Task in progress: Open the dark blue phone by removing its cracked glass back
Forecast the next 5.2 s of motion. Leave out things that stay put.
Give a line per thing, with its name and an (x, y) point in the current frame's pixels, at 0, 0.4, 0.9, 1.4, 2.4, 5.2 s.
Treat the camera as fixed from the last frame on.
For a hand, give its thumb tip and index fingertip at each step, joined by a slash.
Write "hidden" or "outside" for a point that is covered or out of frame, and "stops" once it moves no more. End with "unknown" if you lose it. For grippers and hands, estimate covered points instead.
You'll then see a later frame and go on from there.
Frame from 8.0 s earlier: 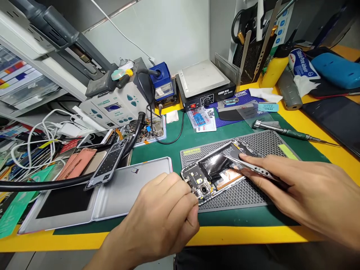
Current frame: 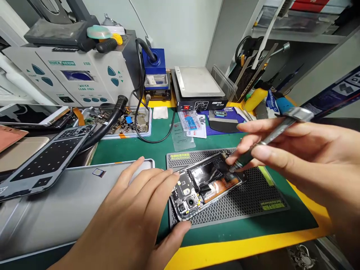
opened phone body with exposed circuit board: (206, 186) (200, 185) (199, 182) (194, 182) (191, 187) (194, 189)
gray precision screwdriver: hidden (242, 154) (210, 130) (191, 134) hidden hidden
left hand: (180, 218)/(180, 182) (183, 215)/(175, 180) (178, 207)/(175, 173) (178, 209)/(166, 172) (178, 207)/(169, 168) (180, 211)/(172, 174)

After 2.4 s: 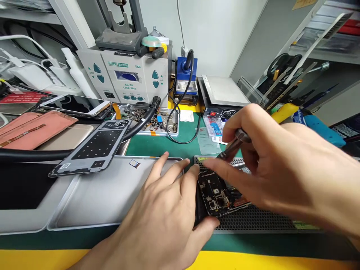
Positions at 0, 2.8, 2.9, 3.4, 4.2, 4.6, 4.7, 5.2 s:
opened phone body with exposed circuit board: (228, 191) (230, 193) (230, 194) (227, 192) (231, 199) (229, 200) (227, 200) (230, 196)
gray precision screwdriver: hidden hidden (232, 159) (223, 155) (218, 158) (222, 155) (225, 154) (230, 148)

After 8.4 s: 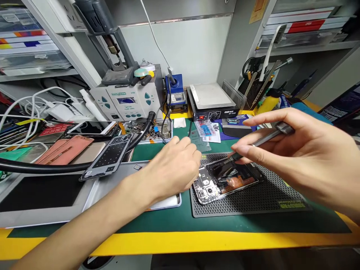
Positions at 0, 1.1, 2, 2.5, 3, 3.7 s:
opened phone body with exposed circuit board: (225, 178) (212, 185) (207, 184) (210, 182) (212, 182) (233, 177)
gray precision screwdriver: (258, 143) hidden (200, 156) (202, 158) (212, 146) (278, 132)
left hand: (194, 159)/(187, 166) (196, 204)/(192, 186) (200, 201)/(191, 174) (202, 203)/(193, 174) (192, 193)/(190, 183) (196, 175)/(188, 187)

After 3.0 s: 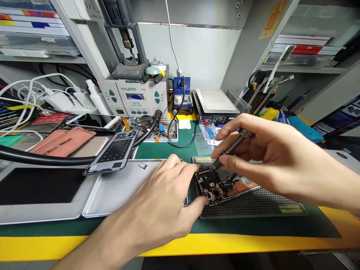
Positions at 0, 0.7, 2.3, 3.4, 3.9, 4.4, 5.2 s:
opened phone body with exposed circuit board: (226, 184) (234, 181) (235, 181) (226, 186) (224, 186) (229, 183) (230, 182)
gray precision screwdriver: (229, 149) (289, 140) (293, 146) hidden (220, 161) (215, 129) (211, 99)
left hand: (201, 195)/(199, 184) (204, 177)/(197, 188) (205, 179)/(204, 186) (195, 197)/(197, 188) (195, 196)/(199, 187) (192, 188)/(201, 179) (192, 188)/(202, 179)
right hand: (225, 162)/(221, 147) (277, 147)/(277, 129) (279, 154)/(280, 133) unknown

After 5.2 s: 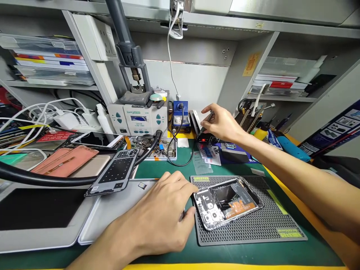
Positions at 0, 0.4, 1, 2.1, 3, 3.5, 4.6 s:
gray precision screwdriver: (206, 122) (206, 122) (205, 122) (205, 124) (238, 176) (230, 179) (231, 180)
open silver hinged case: (87, 215) (93, 209) (95, 212) (91, 225) stops
left hand: (190, 209)/(200, 200) (204, 145)/(195, 141) (211, 150)/(199, 146) (197, 246)/(200, 227) (208, 233)/(202, 199) (211, 233)/(204, 197) (195, 206)/(204, 197)
right hand: (203, 124)/(201, 114) (203, 122)/(201, 113) (199, 124)/(200, 119) (203, 125)/(202, 117) (229, 179)/(226, 159) (221, 184)/(218, 165) (222, 186)/(218, 165)

